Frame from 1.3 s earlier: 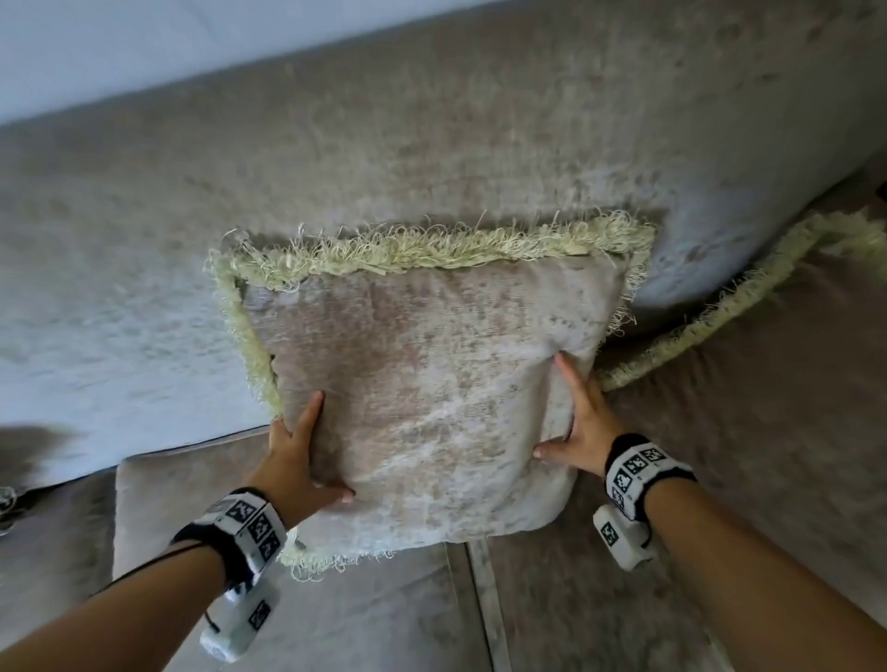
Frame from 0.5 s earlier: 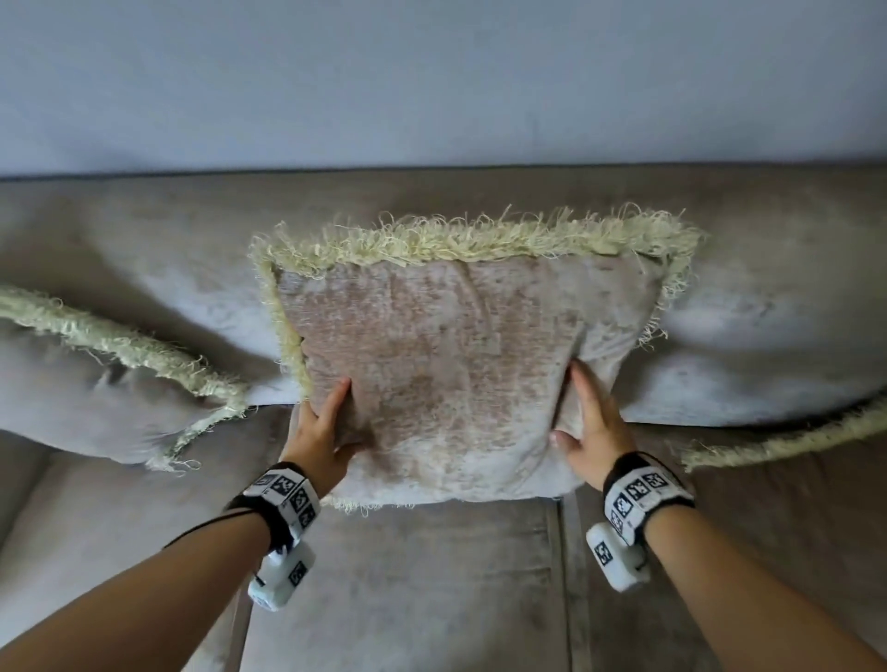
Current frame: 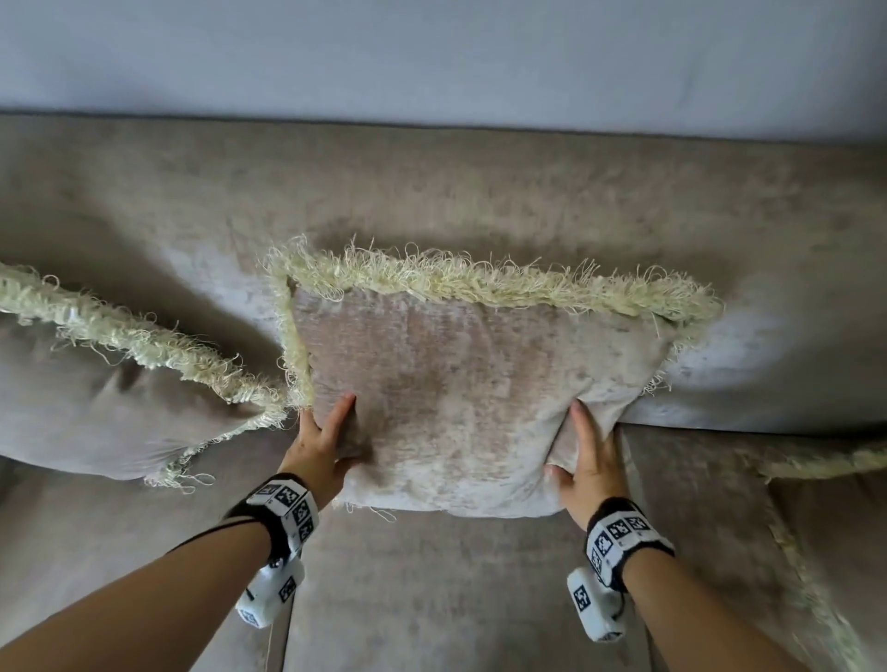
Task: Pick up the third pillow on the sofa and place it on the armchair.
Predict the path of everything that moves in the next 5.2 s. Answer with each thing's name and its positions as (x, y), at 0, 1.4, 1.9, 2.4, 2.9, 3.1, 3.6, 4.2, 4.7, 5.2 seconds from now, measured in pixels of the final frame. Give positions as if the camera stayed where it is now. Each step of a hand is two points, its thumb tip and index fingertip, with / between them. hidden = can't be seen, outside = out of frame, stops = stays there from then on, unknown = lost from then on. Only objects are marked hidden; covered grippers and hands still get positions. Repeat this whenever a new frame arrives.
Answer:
beige pillow with yellow fringe: (471, 388) (452, 382) (460, 362) (462, 358) (459, 368) (459, 369) (598, 431) stops
left hand: (362, 469)/(352, 395) (381, 498)/(346, 430) (335, 489)/(327, 402) (316, 447)/(330, 354) (327, 438)/(334, 357) (327, 441)/(333, 357) (324, 460)/(332, 380) (748, 548)/(754, 441) outside outside
right hand: (554, 465)/(575, 398) (560, 420)/(525, 337) (630, 456)/(609, 357) (603, 471)/(601, 380) (595, 465)/(585, 381) (596, 462)/(586, 379) (617, 471)/(620, 399) outside outside outside

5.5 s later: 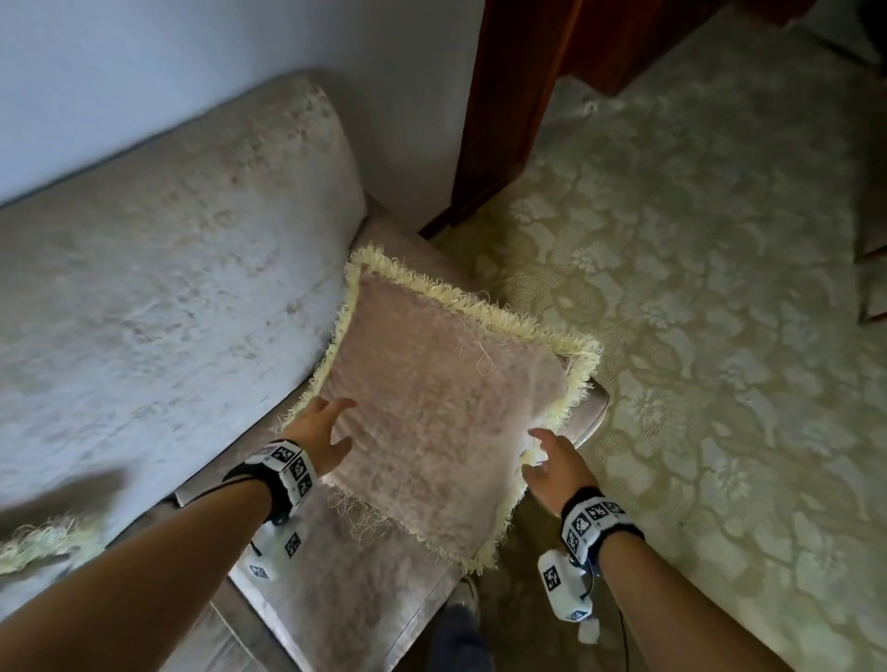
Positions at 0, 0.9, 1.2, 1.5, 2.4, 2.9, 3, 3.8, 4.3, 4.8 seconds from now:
beige fringed pillow with loose threads: (441, 402) (448, 396) (430, 403) (330, 358) (211, 387) (188, 399) (188, 399) (188, 394) (167, 341) (188, 348)
left hand: (352, 441)/(353, 403) (363, 440)/(357, 367) (339, 456)/(325, 388) (253, 473)/(206, 415) (227, 514)/(179, 476) (233, 541)/(166, 505) (233, 543)/(160, 510) (232, 524)/(172, 491) (114, 542)/(68, 478) (113, 511)/(70, 453)
right hand: (525, 467)/(526, 434) (473, 466)/(507, 419) (477, 472)/(499, 421) (422, 418)/(424, 364) (333, 368)/(302, 324) (329, 361)/(272, 325) (323, 340)/(237, 319) (305, 335)/(223, 305) (347, 327)/(299, 276) (349, 337)/(305, 288)

